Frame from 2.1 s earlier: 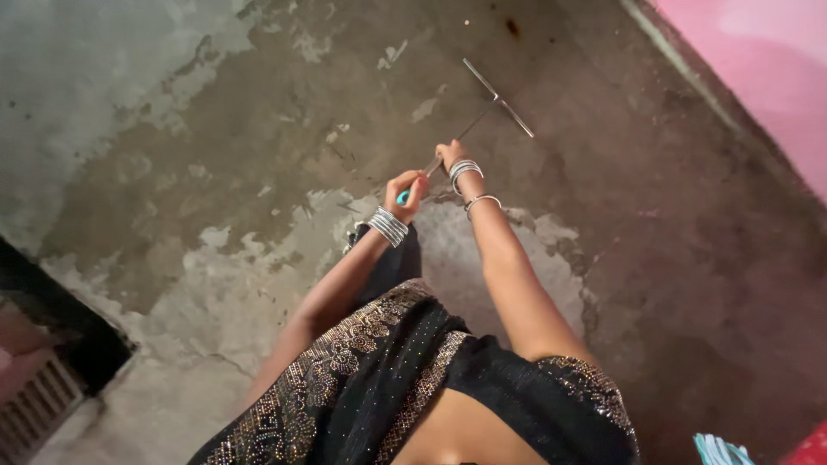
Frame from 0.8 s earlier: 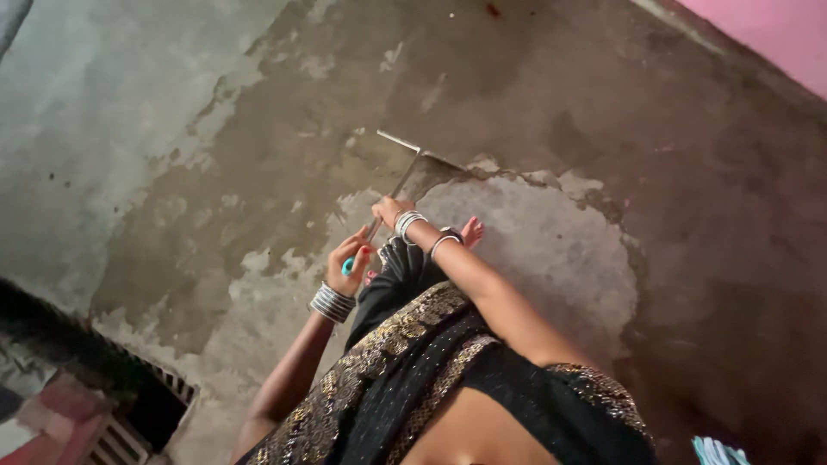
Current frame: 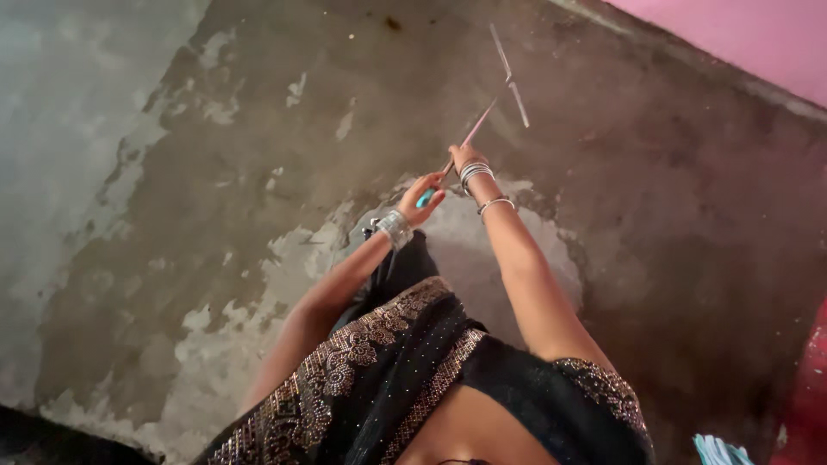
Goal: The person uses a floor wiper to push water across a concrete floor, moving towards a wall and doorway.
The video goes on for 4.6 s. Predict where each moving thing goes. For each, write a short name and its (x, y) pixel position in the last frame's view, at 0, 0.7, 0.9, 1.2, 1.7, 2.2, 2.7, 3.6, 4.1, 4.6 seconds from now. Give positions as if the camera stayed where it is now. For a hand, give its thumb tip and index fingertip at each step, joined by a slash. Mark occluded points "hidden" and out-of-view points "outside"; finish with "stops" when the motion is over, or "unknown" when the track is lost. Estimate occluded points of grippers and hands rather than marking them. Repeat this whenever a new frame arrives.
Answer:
metal floor wiper with teal handle tip: (478, 123) (483, 125) (463, 130) (413, 136) (321, 147) (354, 127) (475, 54) (435, 64) (289, 99) (224, 117)
left hand: (442, 191)/(440, 180) (444, 168)/(446, 171) (416, 161)/(420, 166) (349, 158)/(356, 165) (219, 159)/(235, 174) (266, 150)/(275, 159) (430, 85)/(434, 76) (398, 69)/(403, 86) (206, 99)/(226, 118) (132, 197)/(163, 200)
right hand: (449, 144)/(456, 150) (443, 161)/(446, 149) (418, 160)/(423, 149) (359, 161)/(373, 153) (265, 176)/(279, 167) (306, 156)/(311, 143) (431, 86)/(439, 78) (405, 96)/(413, 85) (274, 116)/(277, 124) (227, 176)/(234, 164)

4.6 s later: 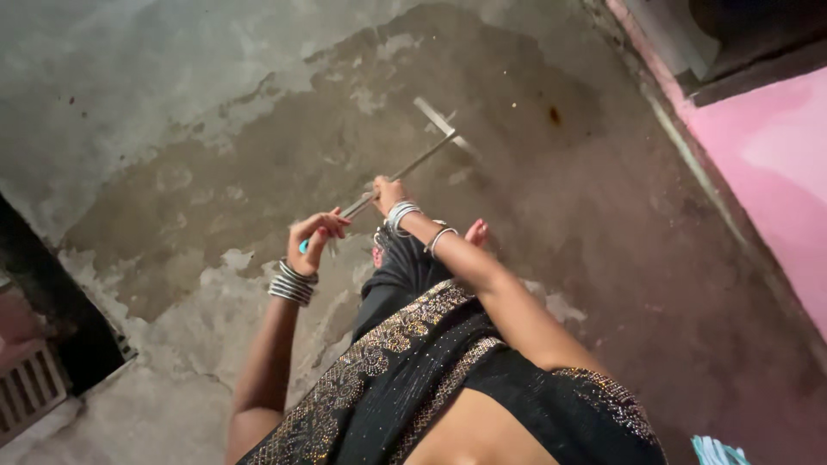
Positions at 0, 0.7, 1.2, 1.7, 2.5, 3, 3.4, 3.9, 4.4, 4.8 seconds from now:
metal floor wiper with teal handle tip: (410, 168) (558, 57) (496, 83) (378, 167) (439, 100) (487, 58) (466, 73) (385, 173) (326, 267) (327, 276)
left hand: (324, 228)/(338, 234) (552, 132)/(548, 130) (440, 114)/(455, 127) (304, 205)/(327, 216) (418, 208)/(419, 202) (487, 125)/(489, 122) (450, 136)/(454, 126) (351, 244)/(358, 233) (318, 349)/(325, 343) (425, 324)/(404, 321)
right hand: (364, 194)/(376, 187) (526, 98)/(531, 92) (461, 111)/(456, 119) (349, 203)/(348, 193) (418, 135)/(422, 144) (470, 97)/(468, 95) (443, 114)/(447, 116) (370, 224)/(376, 203) (329, 299)/(334, 284) (376, 285)/(368, 282)

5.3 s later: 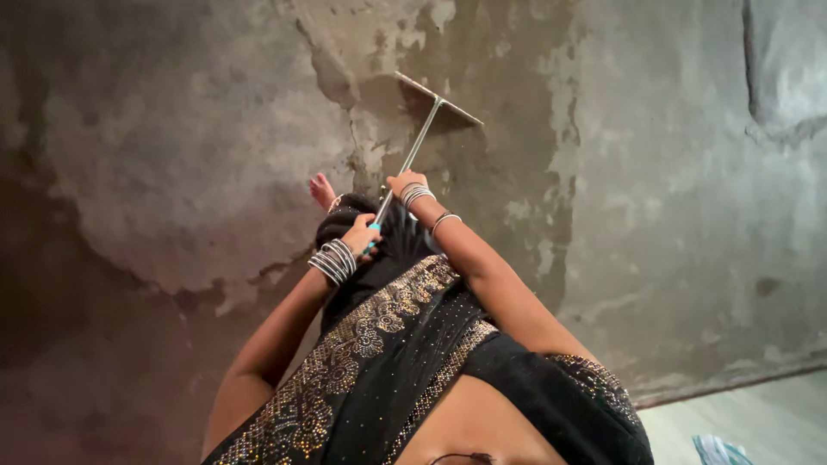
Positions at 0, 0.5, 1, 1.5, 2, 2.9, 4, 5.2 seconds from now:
metal floor wiper with teal handle tip: (417, 143) (405, 189) (438, 144) (468, 127) (468, 83) outside outside outside
left hand: (378, 236)/(375, 218) (355, 282)/(352, 264) (397, 223)/(392, 208) (453, 189)/(455, 185) (453, 166)/(458, 154) (429, 93)/(428, 51) outside outside
right hand: (389, 184)/(394, 184) (368, 232)/(370, 232) (396, 205)/(399, 190) (439, 164)/(439, 168) (429, 151)/(434, 151) (428, 49)/(439, 50) outside outside

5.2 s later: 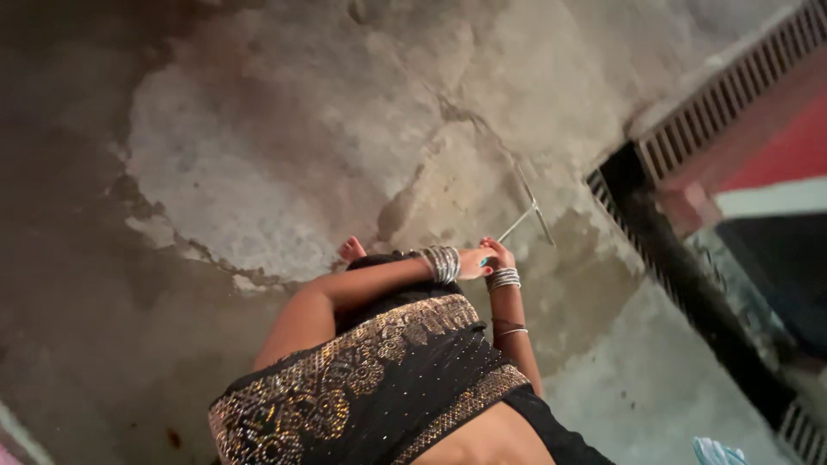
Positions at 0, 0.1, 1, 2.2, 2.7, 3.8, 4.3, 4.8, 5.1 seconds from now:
metal floor wiper with teal handle tip: (514, 225) (495, 195) (339, 60) (371, 46) (338, 44) (192, 93) (121, 48) outside outside
left hand: (497, 273)/(504, 255) (474, 252)/(480, 239) (396, 132)/(384, 125) (452, 87)/(441, 96) (397, 53)/(392, 68) (253, 83)/(259, 101) (171, 40)/(170, 50) outside outside
right hand: (487, 230)/(482, 229) (466, 210)/(462, 210) (356, 127)/(355, 123) (393, 103)/(398, 96) (347, 79)/(348, 73) (230, 128)/(228, 124) (162, 91)/(165, 87) (120, 18)/(106, 11) outside

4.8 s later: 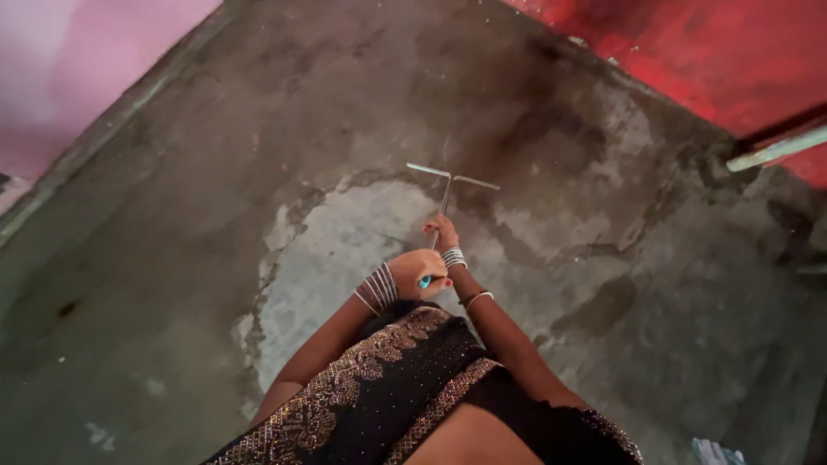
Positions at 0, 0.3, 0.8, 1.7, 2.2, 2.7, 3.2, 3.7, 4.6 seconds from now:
metal floor wiper with teal handle tip: (443, 208) (450, 182) (417, 116) (435, 21) outside (490, 4) (471, 13) (428, 33) (371, 37)
left hand: (447, 286)/(437, 284) (459, 252)/(451, 251) (419, 170)/(410, 168) (423, 56)/(416, 53) (472, 13)/(466, 9) (477, 8)/(475, 13) (457, 33)/(456, 36) (408, 50)/(405, 54) (353, 29)/(349, 36)
right hand: (423, 230)/(424, 222) (430, 209)/(431, 200) (399, 146)/(403, 144) (433, 43)/(423, 51) (461, 20)/(464, 24) (469, 21)/(463, 27) (441, 39)/(445, 45) (406, 74)/(409, 67) (353, 78)/(355, 76)

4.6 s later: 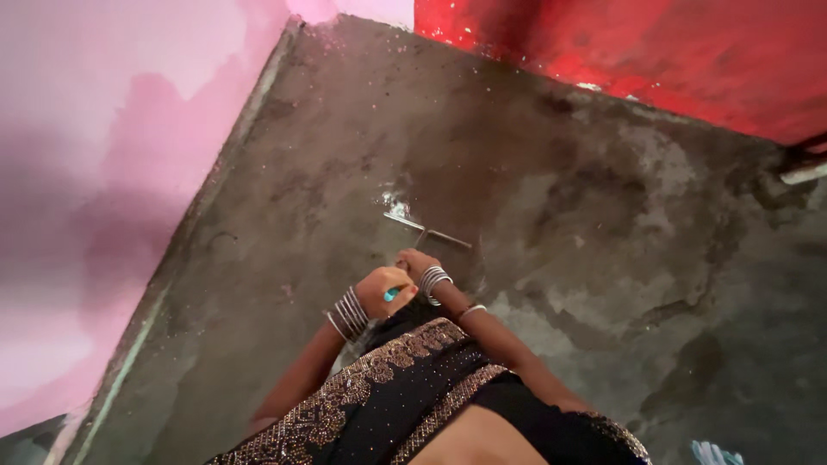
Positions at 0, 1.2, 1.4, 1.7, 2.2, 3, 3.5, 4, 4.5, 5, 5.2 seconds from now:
metal floor wiper with teal handle tip: (416, 247) (499, 188) (482, 200) (442, 227) (373, 270) (436, 197) (484, 166) (479, 175) (433, 225) (354, 282) (341, 296)
left hand: (413, 291)/(409, 293) (498, 232)/(495, 234) (481, 242)/(479, 245) (428, 272)/(427, 274) (346, 303)/(348, 306) (425, 265)/(424, 260) (485, 221)/(479, 219) (478, 233)/(474, 235) (415, 279)/(415, 278) (316, 340)/(313, 342) (303, 352)/(303, 352)
right hand: (398, 270)/(397, 261) (476, 223)/(475, 217) (462, 229)/(460, 224) (427, 261)/(423, 250) (352, 297)/(355, 286) (411, 225)/(408, 216) (460, 185)/(462, 175) (459, 216)/(464, 213) (411, 259)/(415, 247) (341, 317)/(346, 301) (328, 322)/(328, 311)

